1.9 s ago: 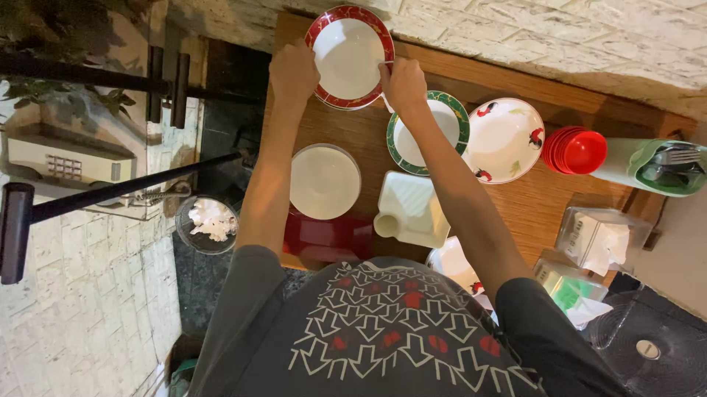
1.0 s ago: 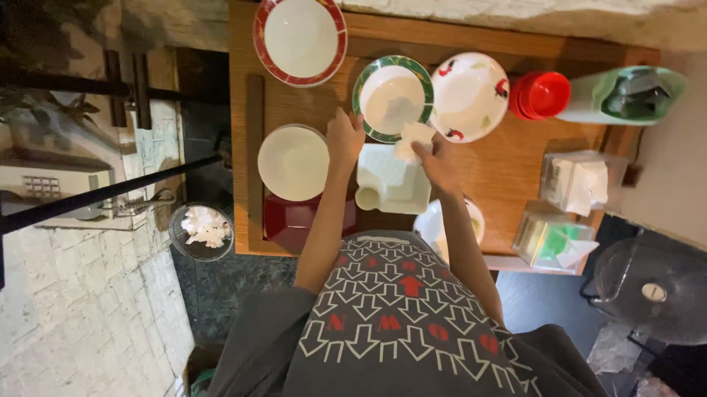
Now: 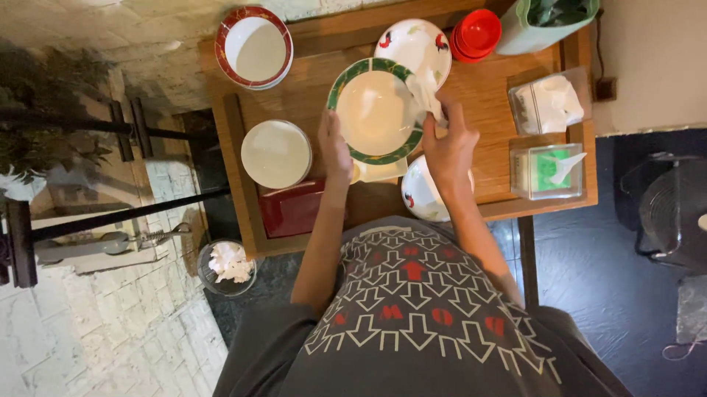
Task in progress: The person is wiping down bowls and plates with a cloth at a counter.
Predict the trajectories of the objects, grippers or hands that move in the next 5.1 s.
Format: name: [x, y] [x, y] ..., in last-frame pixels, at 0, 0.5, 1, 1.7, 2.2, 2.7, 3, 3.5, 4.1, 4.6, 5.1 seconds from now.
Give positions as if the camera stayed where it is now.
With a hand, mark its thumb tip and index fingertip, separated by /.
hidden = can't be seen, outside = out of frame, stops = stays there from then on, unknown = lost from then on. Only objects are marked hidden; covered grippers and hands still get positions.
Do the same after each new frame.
green-rimmed white bowl: [376, 110] [419, 114] [419, 126] [411, 135] [391, 129] [374, 124] [388, 130] [385, 126] [369, 132] [371, 128] [408, 121]
crumpled white wiping tissue: [425, 97] [400, 101] [394, 117] [383, 129] [365, 137] [354, 141] [357, 136] [357, 142] [339, 148] [357, 132] [384, 120]
left hand: [336, 109]/[336, 92] [382, 114]/[384, 88] [376, 125]/[380, 97] [367, 146]/[369, 114] [337, 145]/[341, 114] [325, 143]/[331, 109] [346, 141]/[348, 111] [339, 136]/[338, 107] [318, 150]/[317, 122] [328, 136]/[328, 108] [368, 130]/[368, 102]
right hand: [430, 116]/[438, 97] [393, 123]/[398, 112] [405, 138]/[398, 122] [384, 148]/[375, 139] [368, 166]/[359, 156] [356, 178]/[340, 159] [361, 194]/[350, 136] [362, 218]/[347, 149] [343, 230]/[329, 154] [356, 204]/[352, 149] [383, 191]/[371, 124]

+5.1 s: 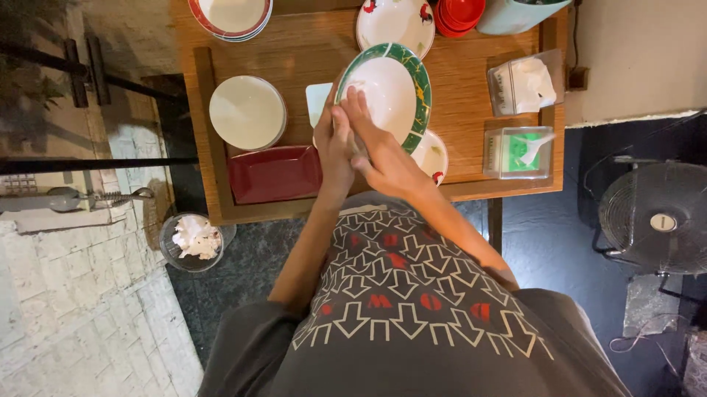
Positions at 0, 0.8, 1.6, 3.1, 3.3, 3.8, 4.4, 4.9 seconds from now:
green-rimmed white bowl: [381, 101] [362, 87] [369, 98] [387, 98] [364, 86] [358, 101] [361, 105] [364, 97]
crumpled white wiping tissue: [356, 94] [338, 113] [378, 99] [358, 79] [331, 105] [370, 111] [354, 82] [333, 91]
left hand: [339, 106]/[340, 77] [315, 94]/[318, 62] [328, 96]/[332, 65] [330, 107]/[338, 72] [306, 109]/[324, 96] [314, 105]/[318, 77] [314, 112]/[311, 82] [316, 124]/[314, 83]
right hand: [352, 169]/[343, 100] [334, 196]/[335, 133] [356, 151]/[368, 111] [352, 149]/[354, 72] [345, 204]/[328, 122] [343, 181]/[358, 125] [349, 134]/[350, 78] [319, 135]/[322, 90]

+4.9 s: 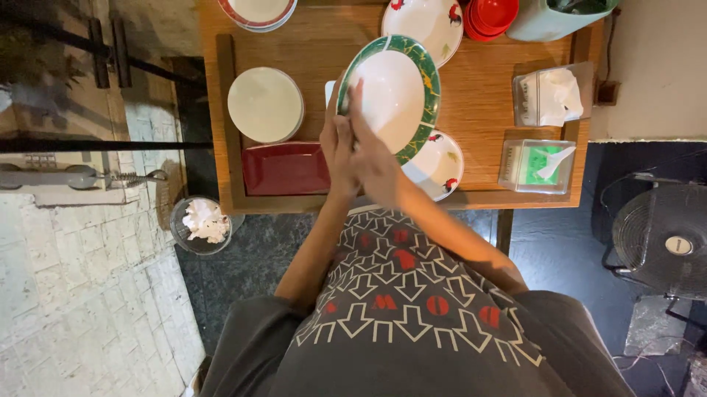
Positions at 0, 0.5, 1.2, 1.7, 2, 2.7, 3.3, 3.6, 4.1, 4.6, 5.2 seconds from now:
green-rimmed white bowl: [388, 99] [396, 94] [412, 112] [407, 107] [407, 106] [380, 107] [389, 116] [396, 112] [380, 107] [386, 111] [374, 112]
crumpled white wiping tissue: [356, 90] [363, 93] [416, 88] [376, 104] [380, 95] [385, 115] [398, 105] [366, 118] [350, 134] [393, 118] [415, 112]
left hand: [337, 125]/[337, 81] [350, 129]/[349, 80] [386, 147]/[380, 96] [356, 128]/[356, 85] [364, 144]/[362, 81] [324, 106]/[328, 85] [329, 112]/[354, 107] [345, 110]/[354, 94] [352, 107]/[345, 96] [343, 111]/[344, 87] [326, 106]/[332, 85]
right hand: [339, 135]/[344, 89] [377, 148]/[370, 84] [424, 95]/[411, 98] [366, 150]/[369, 95] [360, 182]/[369, 98] [361, 185]/[369, 133] [379, 167]/[384, 112] [347, 186]/[352, 125] [343, 211]/[345, 146] [365, 178]/[375, 129] [377, 166]/[401, 114]

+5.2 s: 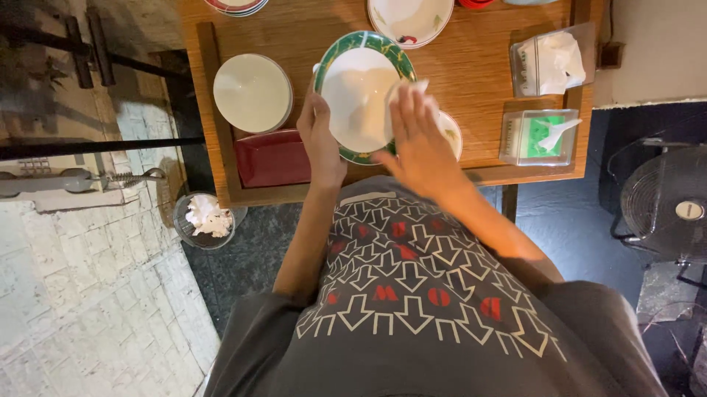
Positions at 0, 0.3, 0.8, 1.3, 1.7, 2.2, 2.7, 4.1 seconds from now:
green-rimmed white bowl: [363, 97] [385, 107] [381, 105] [388, 99] [376, 91] [358, 90] [370, 102] [413, 115]
crumpled white wiping tissue: [408, 94] [392, 81] [375, 86] [352, 115] [364, 116] [372, 124] [381, 101] [402, 61]
left hand: [313, 94]/[318, 70] [335, 98]/[343, 78] [325, 101]/[333, 83] [333, 97]/[339, 78] [322, 99]/[330, 69] [290, 100]/[297, 75] [320, 90]/[327, 74] [366, 107]/[364, 85]
right hand: [371, 153]/[393, 96] [359, 141]/[383, 85] [348, 139]/[370, 86] [343, 172]/[341, 119] [342, 178]/[350, 122] [340, 202]/[357, 140] [347, 163]/[368, 112] [385, 80]/[428, 45]

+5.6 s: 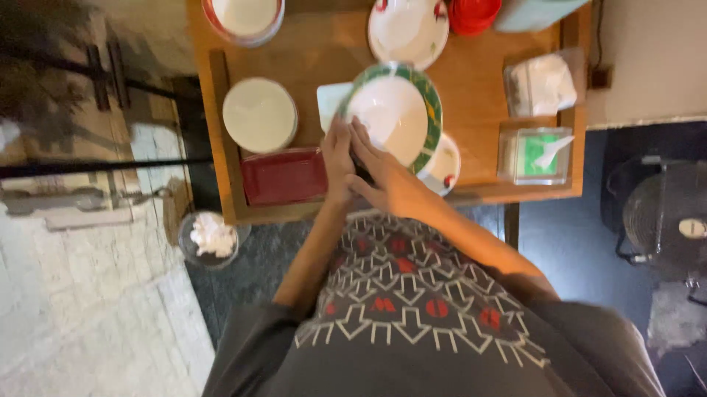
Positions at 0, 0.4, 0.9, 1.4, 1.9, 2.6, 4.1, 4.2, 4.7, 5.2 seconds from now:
green-rimmed white bowl: [390, 119] [392, 119] [414, 117] [389, 110] [387, 120] [382, 117] [386, 111] [393, 118] [377, 116] [367, 112]
crumpled white wiping tissue: [357, 120] [364, 123] [375, 133] [385, 141] [396, 111] [398, 108] [360, 123] [361, 117] [350, 137] [375, 121]
left hand: [346, 122]/[346, 105] [351, 118]/[356, 103] [381, 94]/[387, 77] [345, 96]/[352, 81] [349, 107]/[350, 86] [331, 108]/[341, 86] [345, 111]/[348, 85] [349, 120]/[353, 95] [333, 117]/[337, 92] [321, 110]/[323, 88]
right hand: [342, 175]/[346, 121] [351, 176]/[349, 126] [360, 174]/[368, 122] [367, 194]/[375, 143] [373, 156]/[387, 115] [367, 166]/[385, 124] [347, 177]/[351, 124] [348, 168]/[351, 116] [337, 211]/[343, 149] [348, 189]/[360, 138]

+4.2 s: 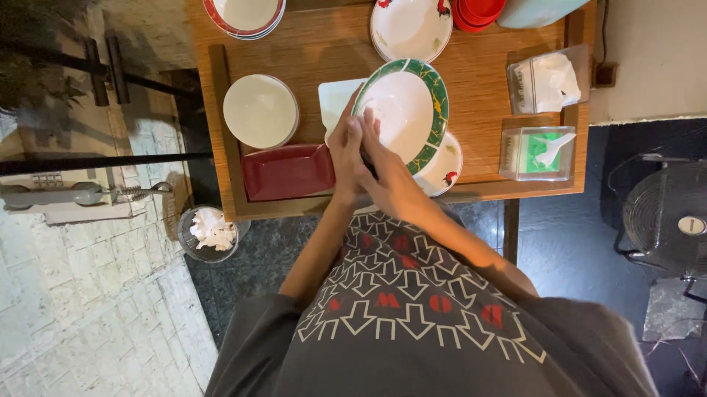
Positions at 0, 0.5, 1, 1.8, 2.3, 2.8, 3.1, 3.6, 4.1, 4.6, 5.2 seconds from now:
green-rimmed white bowl: [399, 117] [383, 115] [372, 111] [377, 116] [399, 122] [397, 117] [393, 108] [386, 116] [386, 112] [386, 114] [384, 121]
crumpled white wiping tissue: [368, 116] [355, 136] [381, 120] [391, 100] [388, 96] [361, 108] [359, 102] [403, 88] [357, 118] [356, 113] [386, 113]
left hand: [354, 119]/[358, 93] [339, 115]/[342, 90] [326, 108]/[328, 86] [327, 113]/[331, 93] [351, 120]/[353, 99] [351, 121]/[354, 96] [359, 117]/[345, 88] [339, 122]/[338, 94] [337, 123]/[341, 90] [334, 123]/[340, 93] [340, 121]/[343, 97]
right hand: [354, 167]/[357, 115] [342, 211]/[349, 148] [353, 189]/[366, 138] [368, 157]/[381, 114] [369, 137]/[386, 91] [374, 143]/[364, 103] [360, 147]/[359, 106] [364, 147]/[383, 91] [354, 174]/[348, 123] [347, 169]/[349, 113] [365, 167]/[378, 119]

